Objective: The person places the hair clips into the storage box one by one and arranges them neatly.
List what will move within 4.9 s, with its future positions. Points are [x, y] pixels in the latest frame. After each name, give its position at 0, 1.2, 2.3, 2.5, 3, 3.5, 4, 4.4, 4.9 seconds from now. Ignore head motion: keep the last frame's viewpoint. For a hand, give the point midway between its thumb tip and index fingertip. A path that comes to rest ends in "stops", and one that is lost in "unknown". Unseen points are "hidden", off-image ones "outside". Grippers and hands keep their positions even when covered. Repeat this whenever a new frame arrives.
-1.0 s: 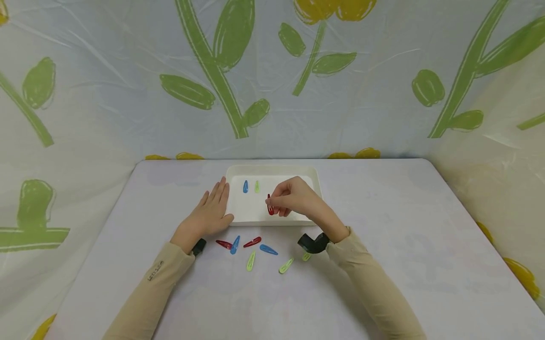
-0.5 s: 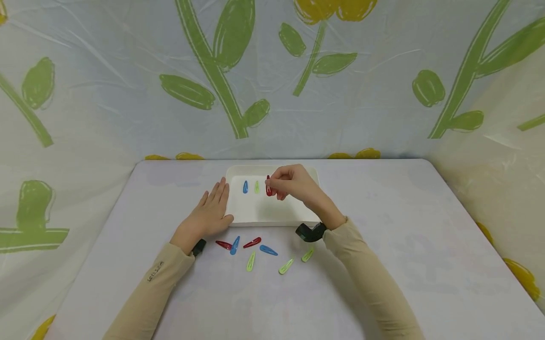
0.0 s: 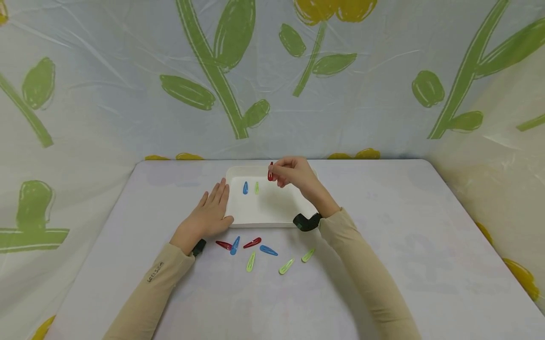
red hair clip: [271, 172] [268, 174] [269, 186] stops
right hand: [271, 171] [269, 174] [271, 187] [270, 187] [270, 188] [270, 189] [271, 189] [274, 186] [268, 186]

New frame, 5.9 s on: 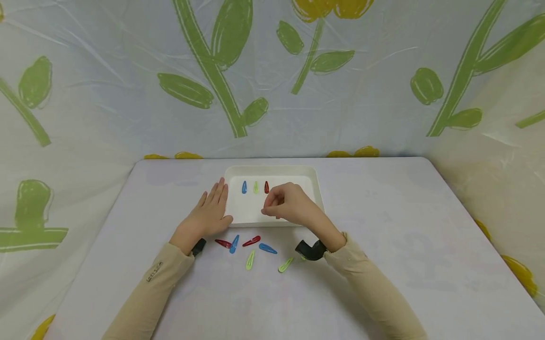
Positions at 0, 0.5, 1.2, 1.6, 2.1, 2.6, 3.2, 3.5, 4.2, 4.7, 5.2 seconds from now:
blue hair clip: [267, 248] [267, 248] [267, 248] [267, 248] [266, 249] [268, 248] [272, 238] [274, 234] [276, 221] [278, 202] [278, 183]
right hand: [266, 213] [269, 236] [271, 251] [272, 252] [272, 253] [273, 249] [276, 246] [275, 240] [277, 225] [278, 205] [276, 184]

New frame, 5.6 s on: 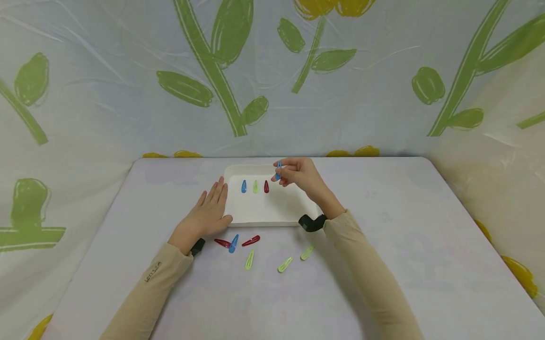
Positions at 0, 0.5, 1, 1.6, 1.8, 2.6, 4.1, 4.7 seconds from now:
blue hair clip: [278, 171] [277, 170] [277, 175] [278, 184] stops
right hand: [276, 169] [276, 171] [278, 177] [279, 185] [279, 187] [279, 188] [284, 181] [276, 197]

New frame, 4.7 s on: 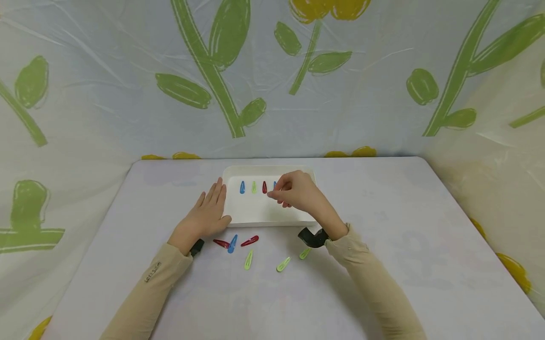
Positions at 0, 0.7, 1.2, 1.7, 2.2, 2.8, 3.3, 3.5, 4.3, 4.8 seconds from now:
light green hair clip: [249, 261] [249, 261] [249, 261] [247, 262] [247, 267] [246, 262] [248, 251] [250, 245] [258, 209] [268, 190]
right hand: [274, 197] [250, 240] [250, 258] [249, 263] [246, 268] [247, 263] [248, 250] [249, 244] [260, 211] [270, 189]

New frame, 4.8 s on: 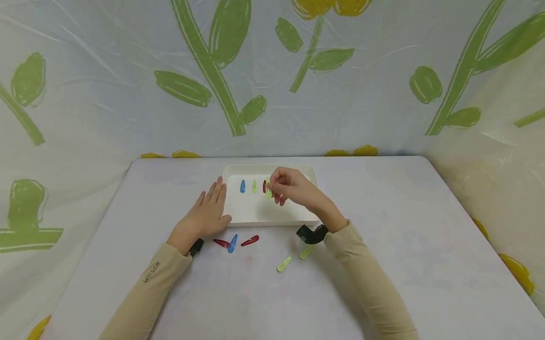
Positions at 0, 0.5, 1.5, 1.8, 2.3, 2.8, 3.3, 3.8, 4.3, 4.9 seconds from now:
light green hair clip: [268, 190] [276, 180] [286, 181] [287, 184] stops
right hand: [270, 188] [279, 178] [288, 179] [289, 183] [289, 186] [290, 187] [291, 187] [292, 186] [292, 183] [290, 180]

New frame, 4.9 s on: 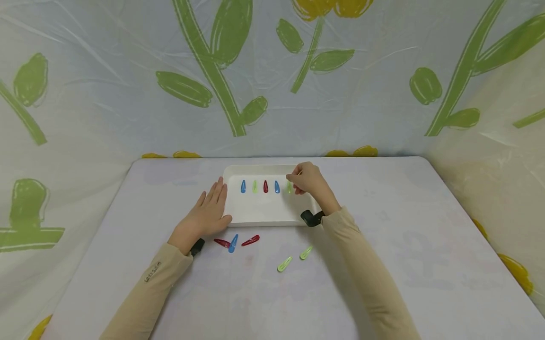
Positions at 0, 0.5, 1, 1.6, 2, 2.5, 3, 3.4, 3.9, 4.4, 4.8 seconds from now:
red hair clip: [251, 241] [251, 241] [251, 241] [251, 241] [251, 241] [248, 243] [243, 242] [243, 244] [248, 250] [243, 241] [242, 226]
right hand: [291, 180] [289, 183] [277, 196] [255, 223] [249, 242] [248, 248] [247, 250] [246, 248] [250, 252] [248, 241] [247, 225]

